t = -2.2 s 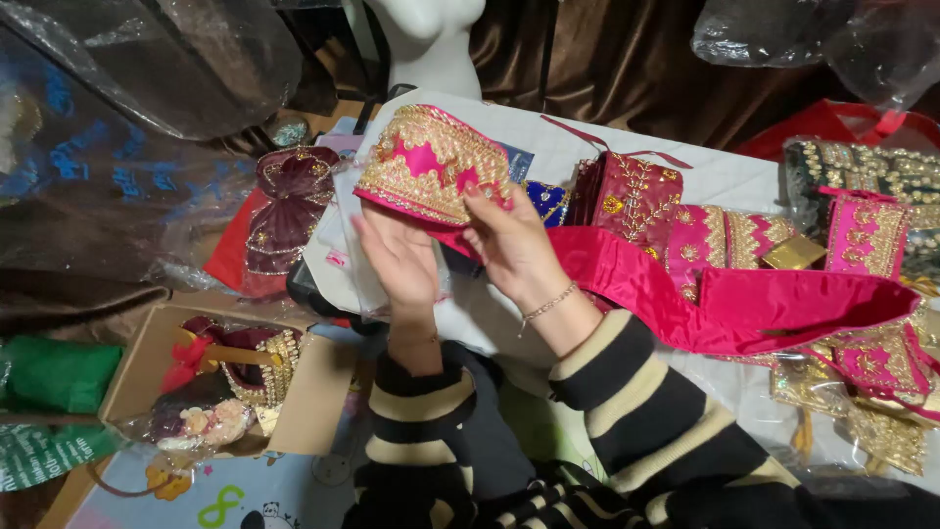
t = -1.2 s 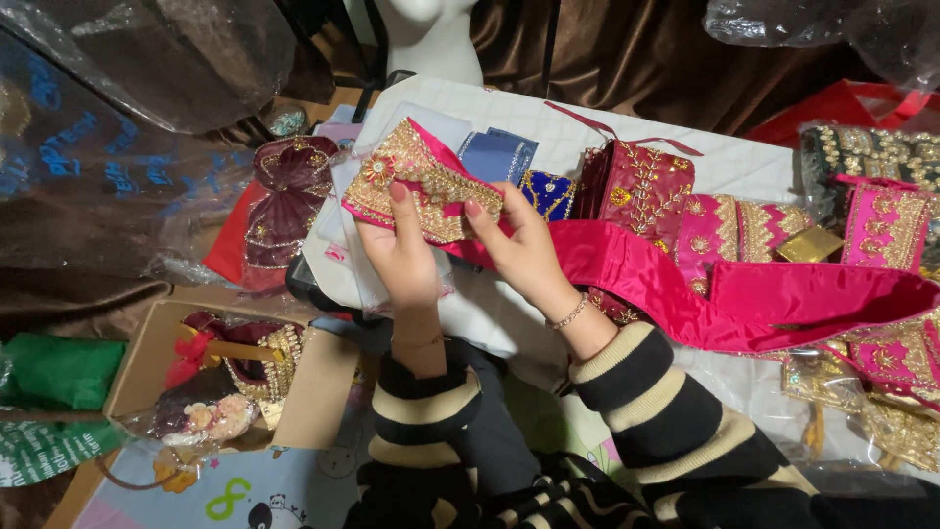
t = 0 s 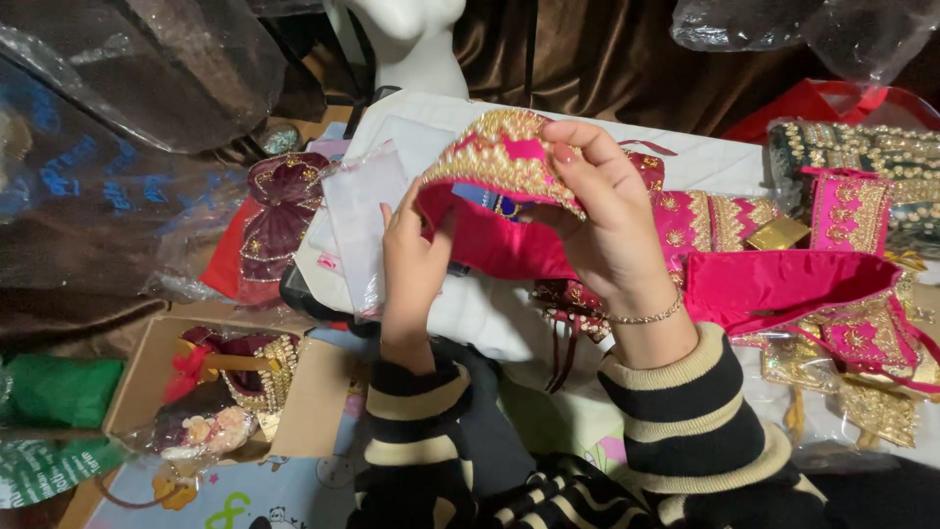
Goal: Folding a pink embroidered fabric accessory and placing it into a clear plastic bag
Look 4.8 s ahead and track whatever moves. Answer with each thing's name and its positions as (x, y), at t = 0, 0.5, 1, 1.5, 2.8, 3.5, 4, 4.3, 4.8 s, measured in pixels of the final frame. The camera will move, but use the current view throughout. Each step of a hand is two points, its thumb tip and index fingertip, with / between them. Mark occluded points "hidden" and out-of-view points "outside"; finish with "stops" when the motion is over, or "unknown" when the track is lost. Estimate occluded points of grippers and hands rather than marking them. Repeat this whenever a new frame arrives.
long pink sash with gold embroidery: (496, 173) (488, 170) (501, 165) (525, 220) (507, 241) (490, 246) (485, 265) (456, 290) (459, 300)
left hand: (451, 215)/(431, 177) (430, 211)/(424, 196) (473, 223)/(463, 214) (413, 211)/(469, 210) (463, 256)/(481, 236) (489, 273)/(473, 238) (469, 279)/(461, 247) (436, 272)/(441, 267) (438, 299)/(442, 264)
right hand: (558, 150)/(545, 129) (567, 150)/(537, 124) (569, 160)/(575, 135) (568, 166)/(559, 181) (509, 195)/(536, 181) (511, 226)/(538, 187) (495, 304)/(503, 291) (461, 338)/(478, 326) (524, 235)/(518, 232)

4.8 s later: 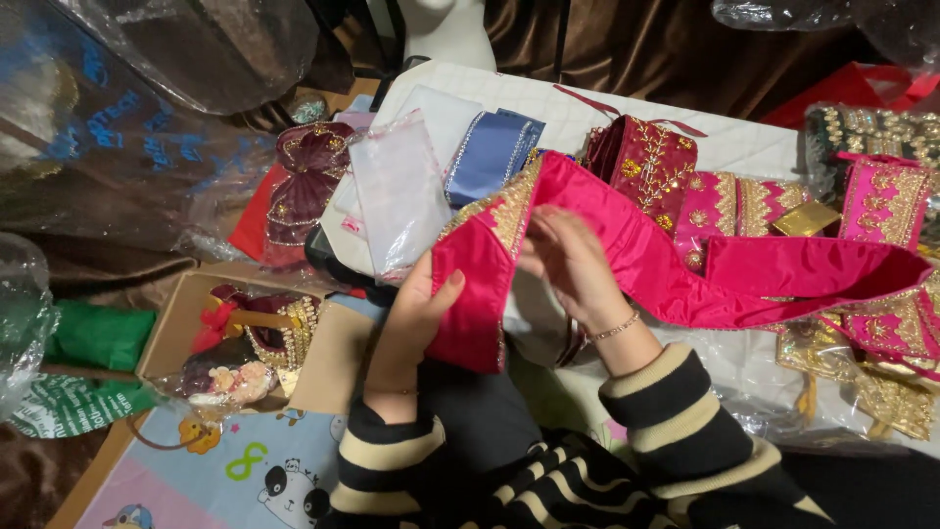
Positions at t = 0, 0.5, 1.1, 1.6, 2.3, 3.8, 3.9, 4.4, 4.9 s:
long pink sash with gold embroidery: (482, 272) (500, 278) (541, 239) (559, 227) (582, 205) (579, 245) (580, 242) (578, 217) (606, 188)
left hand: (462, 269)/(465, 236) (481, 284)/(477, 243) (521, 248)/(514, 199) (544, 220)/(534, 177) (576, 191)/(559, 136) (578, 218)/(562, 179) (584, 212)/(564, 167) (588, 202)/(562, 152) (566, 218)/(538, 159)
right hand: (548, 210)/(541, 207) (564, 215)/(537, 209) (594, 195)/(588, 166) (605, 197)/(603, 175) (593, 211)/(600, 184) (599, 236)/(585, 246) (615, 236)/(576, 237) (585, 245)/(602, 183) (586, 232)/(626, 164)

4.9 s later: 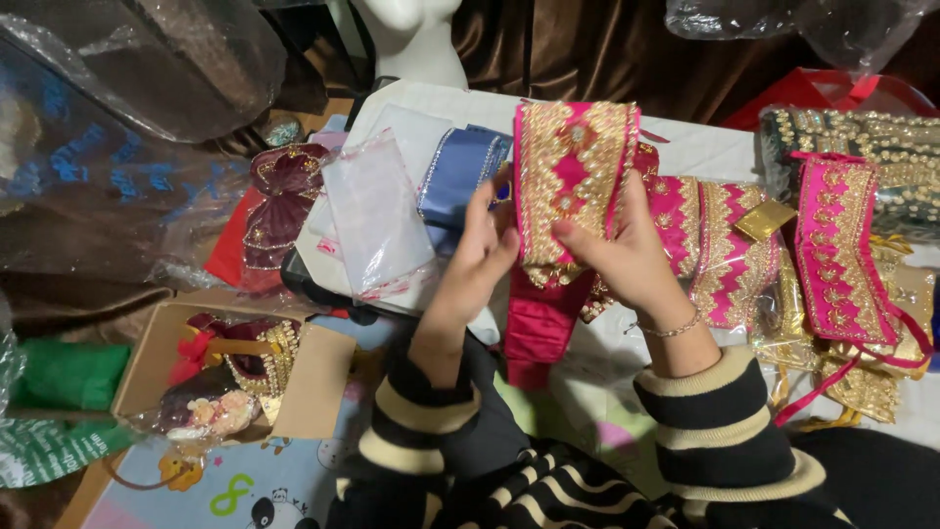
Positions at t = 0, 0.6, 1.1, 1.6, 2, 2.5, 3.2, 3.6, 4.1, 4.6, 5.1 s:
long pink sash with gold embroidery: (570, 191) (599, 170) (616, 171) (585, 251) (562, 266) (560, 234) (570, 169) (557, 170) (537, 205) (525, 188) (563, 165)
left hand: (528, 222)/(503, 165) (553, 284)/(556, 277) (564, 269)/(568, 266) (500, 204)/(571, 212) (550, 260)/(544, 213) (568, 247)/(505, 172) (548, 220)/(528, 204) (527, 209)/(521, 222) (484, 161)/(511, 157) (500, 177)/(475, 138) (522, 199)/(498, 170)
right hand: (554, 234)/(589, 166) (576, 206)/(625, 141) (592, 197)/(645, 137) (568, 251)/(579, 206) (603, 235)/(567, 213) (562, 252)/(592, 194) (562, 180)/(588, 129) (567, 186)/(587, 131) (549, 204)/(554, 185) (591, 177)/(559, 126) (569, 175)/(602, 124)

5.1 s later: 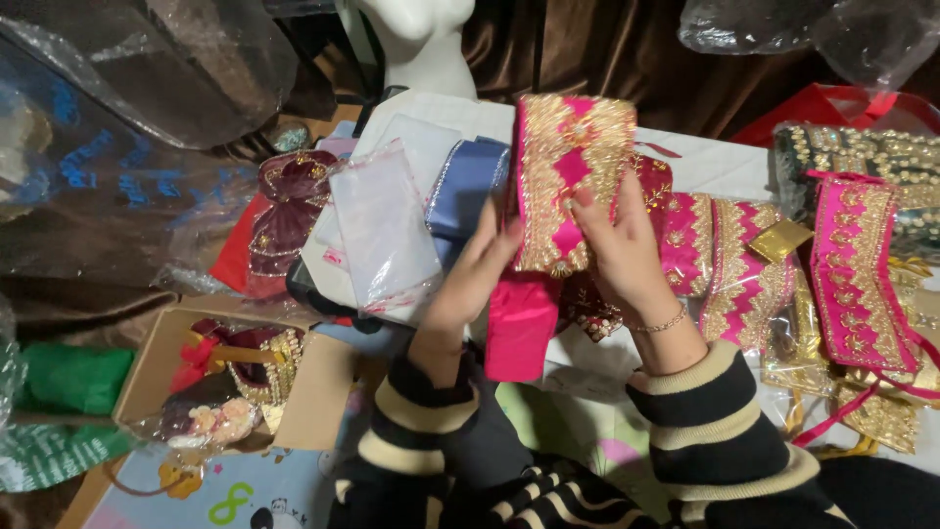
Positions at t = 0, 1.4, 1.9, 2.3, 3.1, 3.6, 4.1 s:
long pink sash with gold embroidery: (570, 188) (530, 241) (536, 243) (564, 209) (547, 254) (709, 295) (779, 357)
clear plastic bag with pink fabric pieces: (711, 301) (711, 301) (711, 301) (711, 301) (711, 301) (711, 301) (778, 374)
left hand: (528, 222)/(505, 190) (509, 232)/(498, 195) (517, 233)/(492, 188) (487, 223)/(533, 232) (522, 221)/(509, 219) (702, 289)/(698, 224) (703, 366)/(699, 344)
right hand: (576, 198)/(611, 148) (602, 209)/(575, 178) (545, 249)/(546, 219) (559, 237)/(587, 196) (573, 259)/(555, 242) (741, 282)/(736, 261) (830, 344)/(820, 325)

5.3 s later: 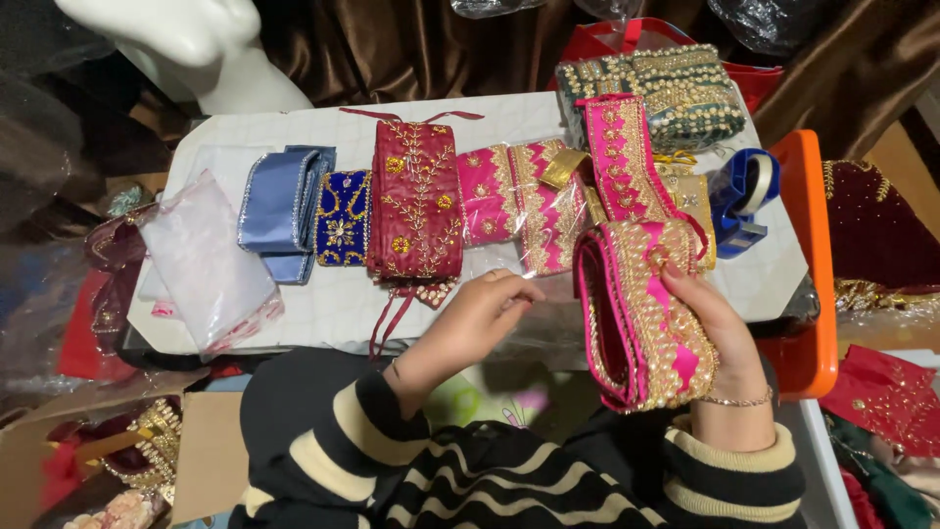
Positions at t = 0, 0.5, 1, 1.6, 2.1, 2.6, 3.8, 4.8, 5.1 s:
long pink sash with gold embroidery: (643, 316) (581, 386) (548, 284) (525, 266) (541, 254) (534, 227) (488, 201) (512, 201) (519, 194)
clear plastic bag with pink fabric pieces: (538, 272) (535, 263) (546, 271) (535, 263) (543, 265) (537, 252) (507, 236) (519, 226) (531, 228)
left hand: (524, 311)/(539, 300) (507, 297)/(546, 277) (552, 357)/(604, 339) (570, 388)/(609, 358) (569, 391)/(621, 368) (546, 372)/(597, 349) (534, 249)/(540, 221) (526, 253)/(533, 231) (516, 257)/(527, 228)
right hand: (666, 265)/(652, 262) (585, 336)/(586, 330) (552, 256)/(577, 260) (566, 259)/(553, 259) (571, 274)/(557, 274) (561, 248)/(556, 254) (519, 294)/(526, 291) (550, 255)/(537, 224) (572, 248)/(549, 212)

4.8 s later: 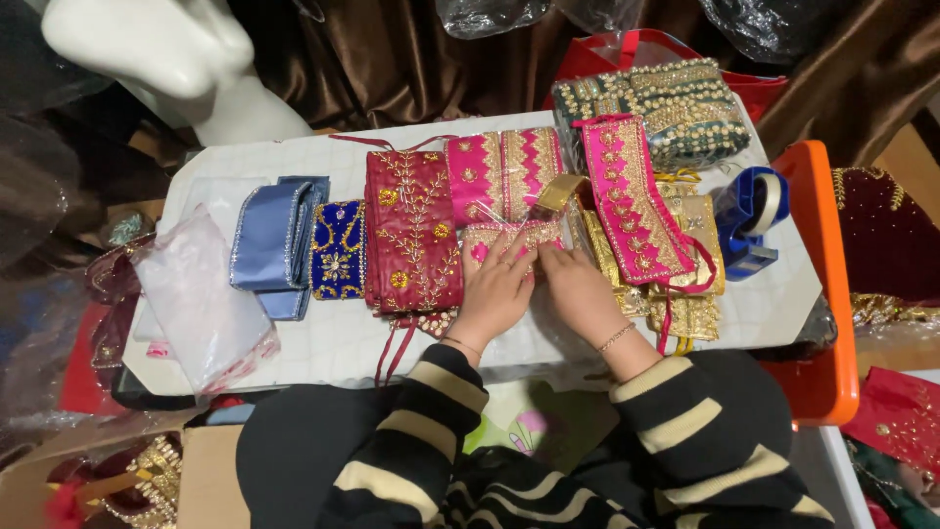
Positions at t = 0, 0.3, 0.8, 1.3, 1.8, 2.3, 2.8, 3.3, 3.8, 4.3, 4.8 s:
long pink sash with gold embroidery: (514, 250) (522, 243) (607, 243) stops
pink embroidered belt with ties: (632, 200) (632, 200) (630, 198) (662, 191) (652, 211) (595, 214) (577, 149) (646, 261) (657, 262) (658, 296) (646, 304)
left hand: (530, 276)/(536, 253) (520, 281)/(530, 251) (622, 229)/(610, 211) (625, 218)/(631, 181) (636, 195)/(637, 141) (585, 194)/(545, 142) (536, 134)/(502, 69) (635, 265)/(615, 208) (643, 281)/(641, 227) (630, 310)/(638, 291) (626, 306)/(634, 292)
right hand: (555, 277)/(540, 246) (577, 271)/(552, 234) (649, 212)/(671, 216) (658, 204)/(666, 203) (659, 226)/(658, 201) (602, 276)/(596, 233) (616, 312)/(590, 299) (657, 265)/(638, 260) (637, 278)/(630, 253) (727, 177)/(698, 165) (758, 186)/(745, 144)

